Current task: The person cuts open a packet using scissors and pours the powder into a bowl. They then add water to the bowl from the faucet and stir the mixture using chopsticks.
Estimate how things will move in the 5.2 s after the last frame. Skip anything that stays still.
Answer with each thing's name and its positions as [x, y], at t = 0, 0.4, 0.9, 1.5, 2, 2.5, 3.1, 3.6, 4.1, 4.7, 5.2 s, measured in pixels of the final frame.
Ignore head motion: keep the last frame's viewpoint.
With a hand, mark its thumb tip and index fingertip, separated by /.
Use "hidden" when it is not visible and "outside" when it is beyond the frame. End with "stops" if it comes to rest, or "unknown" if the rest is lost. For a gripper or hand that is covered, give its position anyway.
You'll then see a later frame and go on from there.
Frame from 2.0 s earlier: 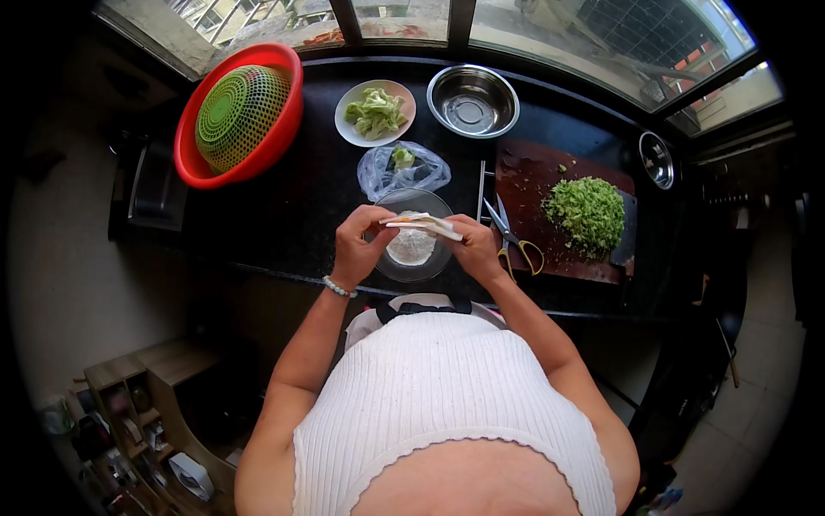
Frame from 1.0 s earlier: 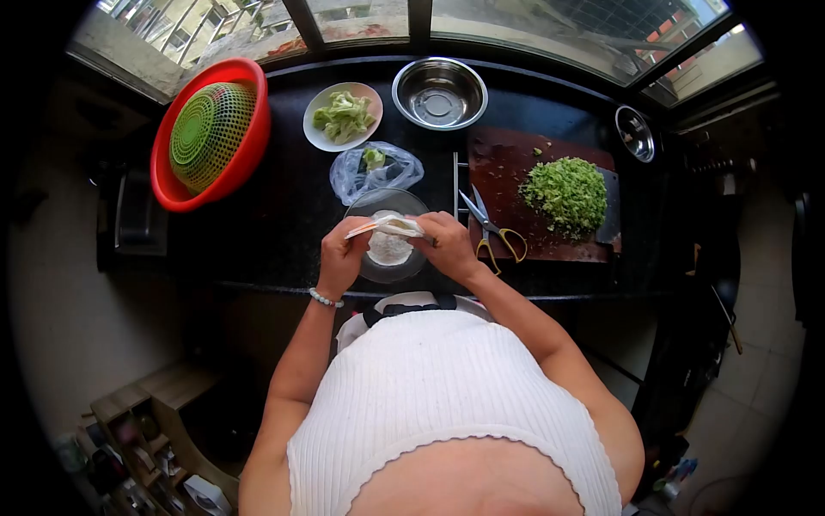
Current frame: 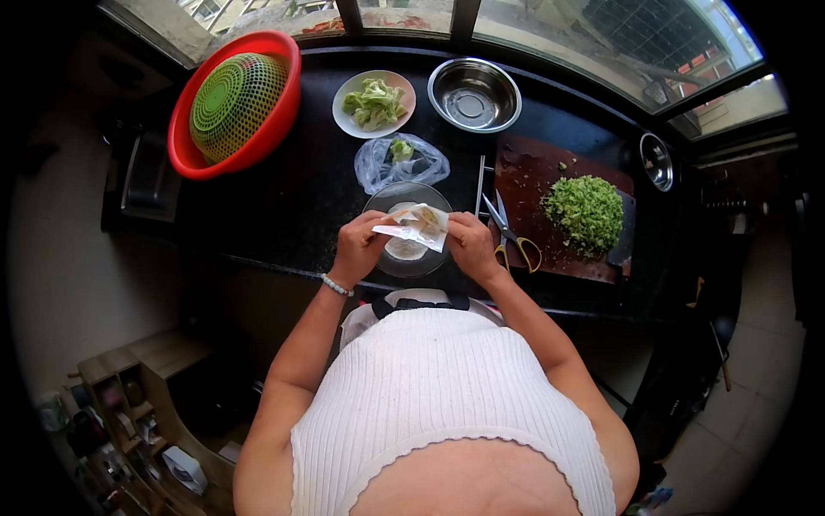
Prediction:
white and orange powder packet: [414, 226] [412, 221] [412, 232] [417, 239] [409, 232] [407, 210] [401, 223] [384, 202] [382, 203] [386, 210] [399, 210]
left hand: [394, 230]/[395, 222] [392, 227]/[392, 225] [391, 235]/[390, 231] [400, 228]/[396, 222] [397, 225]/[393, 219] [399, 226]/[391, 207] [385, 227]/[381, 221] [368, 214]/[370, 215] [367, 212]/[368, 213] [370, 217]/[363, 200] [389, 226]/[386, 200]
right hand: [445, 232]/[437, 221] [446, 231]/[437, 222] [447, 232]/[435, 221] [445, 230]/[433, 219] [446, 229]/[432, 219] [445, 220]/[436, 211] [432, 232]/[426, 193] [426, 232]/[421, 207] [429, 227]/[427, 213] [424, 223]/[423, 219] [432, 235]/[426, 225]

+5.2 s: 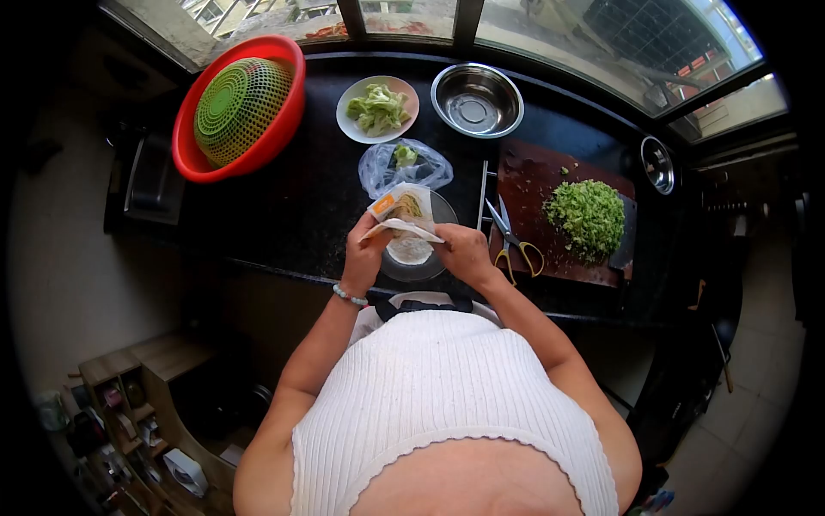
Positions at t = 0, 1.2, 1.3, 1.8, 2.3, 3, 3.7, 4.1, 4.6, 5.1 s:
white and orange powder packet: [404, 215] [395, 245] [398, 248] [402, 250] [424, 234] [424, 241] [417, 218] [427, 247] [428, 235] [447, 159]
left hand: [394, 231]/[390, 205] [383, 244]/[377, 241] [385, 249]/[380, 245] [392, 249]/[394, 242] [400, 246]/[394, 220] [402, 251]/[396, 224] [400, 224]/[399, 217] [390, 226]/[392, 210] [389, 232]/[393, 210] [355, 167]/[347, 156]
right hand: [436, 240]/[430, 230] [438, 241]/[437, 229] [440, 239]/[438, 229] [441, 243]/[436, 233] [462, 231]/[460, 223] [466, 233]/[464, 228] [448, 239]/[446, 227] [458, 231]/[458, 230] [468, 235]/[463, 230] [454, 179]/[458, 175]

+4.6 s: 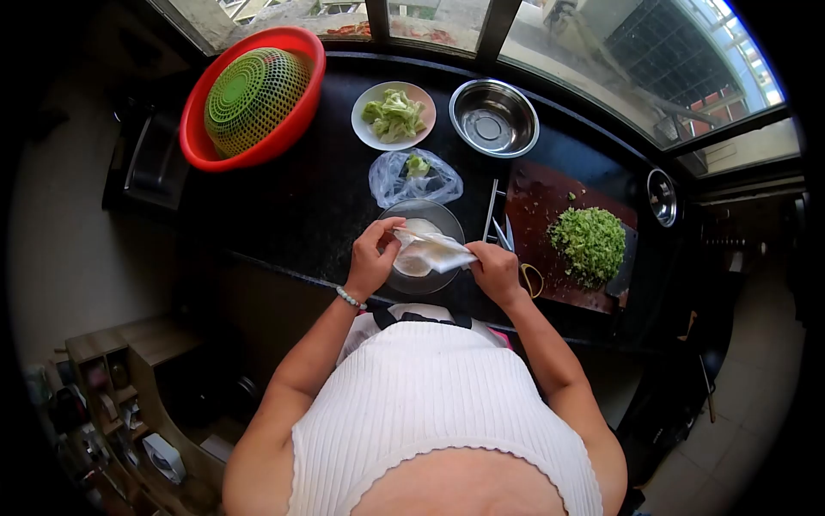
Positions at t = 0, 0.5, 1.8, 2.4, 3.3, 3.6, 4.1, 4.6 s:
white and orange powder packet: [433, 249] [459, 174] [361, 186] [313, 187] [314, 186] [314, 186] [314, 186] hidden
clear glass bowl: [418, 245] [418, 245] [418, 245] [418, 245] [418, 245] [414, 245] [387, 292] [295, 384]
translucent plastic bag: [415, 178] [415, 178] [366, 182] [308, 176] stops
left hand: [396, 243]/[403, 222] [367, 173]/[358, 161] [330, 178]/[334, 172] [244, 173]/[240, 166] [394, 262]/[390, 240] [393, 272]/[389, 252] [365, 345]/[356, 315] [307, 422]/[285, 396]
right hand: [475, 254]/[471, 249] [467, 198]/[471, 193] [381, 176]/[378, 164] [441, 161]/[441, 153] [494, 281]/[493, 279] [478, 281]/[474, 259] [426, 304]/[412, 281] [296, 398]/[288, 382]

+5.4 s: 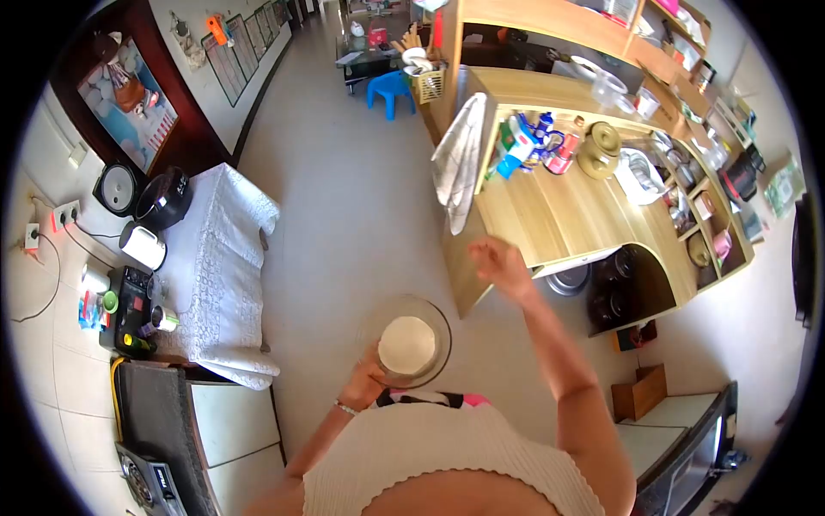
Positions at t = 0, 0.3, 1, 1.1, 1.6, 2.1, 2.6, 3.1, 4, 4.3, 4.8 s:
clear glass bowl: [409, 343] [336, 272] [337, 159] [334, 154] [321, 137] [329, 138] [369, 155] [501, 311] [688, 398] [717, 409] [730, 417]
pair of wooden chopsticks: hidden hidden hidden hidden [408, 37] outside [390, 224] [438, 421] [670, 494] [695, 493] [715, 476]
left hand: [381, 374]/[390, 336] [320, 302]/[328, 275] [324, 179]/[331, 167] [319, 172]/[330, 161] [298, 150]/[318, 139] [306, 147]/[327, 140] [337, 151]/[371, 154] [470, 287]/[499, 303] [683, 380]/[683, 389] [713, 397]/[712, 401] [728, 404]/[726, 411]
right hand: [475, 253]/[473, 249] [415, 112]/[413, 114] [417, 31]/[417, 30] [418, 30]/[418, 28] [407, 33]/[407, 32] outside [441, 212]/[448, 214] [408, 402]/[420, 397] [675, 502]/[671, 495] [701, 495]/[696, 491] [721, 471]/[720, 469]

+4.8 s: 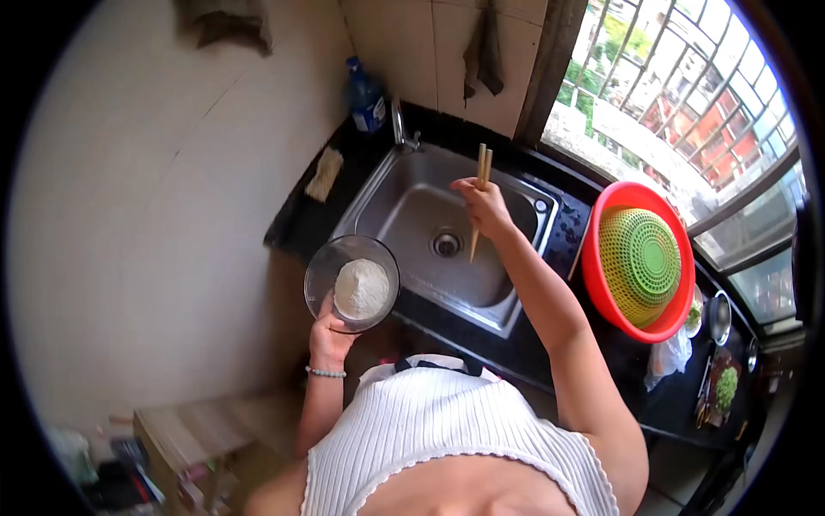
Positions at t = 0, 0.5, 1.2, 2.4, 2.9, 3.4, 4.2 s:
clear glass bowl: [353, 284] [330, 201] [332, 192] [389, 168] stops
pair of wooden chopsticks: [480, 200] [431, 152] [428, 149] [428, 135] stops
left hand: [337, 320]/[339, 283] [305, 223]/[317, 199] [309, 212]/[324, 191] [360, 183]/[377, 166] stops
right hand: [459, 182]/[455, 186] [420, 134]/[421, 134] [417, 136]/[417, 137] [415, 139]/[416, 139] stops

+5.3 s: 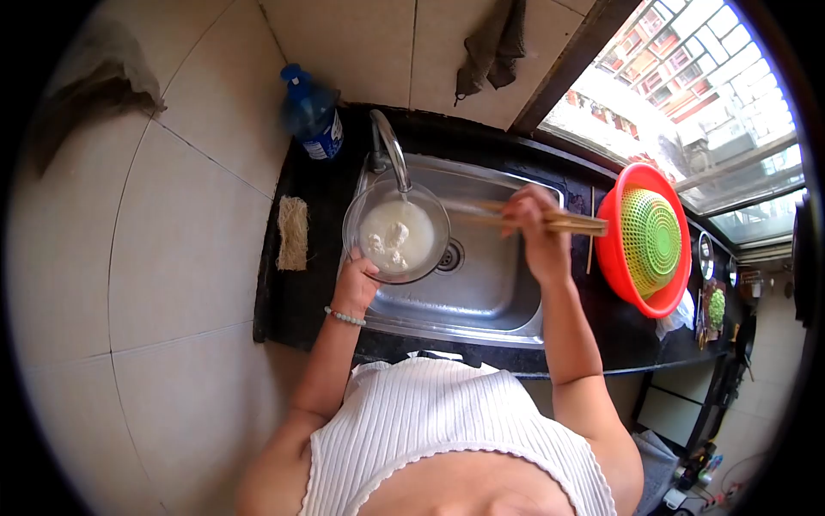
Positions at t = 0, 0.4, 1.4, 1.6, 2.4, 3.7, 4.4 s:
clear glass bowl: [397, 231] [404, 232] [403, 221] [404, 221] [404, 220] [416, 263] [414, 268]
pair of wooden chopsticks: [535, 219] [453, 245] [461, 212] [457, 214] [462, 199] [509, 239] [511, 274]
left hand: [372, 268]/[377, 232] [378, 266]/[381, 228] [380, 253]/[384, 219] [381, 251]/[385, 219] [380, 248]/[386, 217] [383, 277]/[386, 249] [381, 283]/[389, 262]
right hand: [522, 194]/[507, 203] [438, 236]/[436, 238] [455, 198]/[450, 207] [441, 202]/[438, 211] [455, 185]/[453, 192] [501, 226]/[491, 235] [496, 265]/[493, 270]

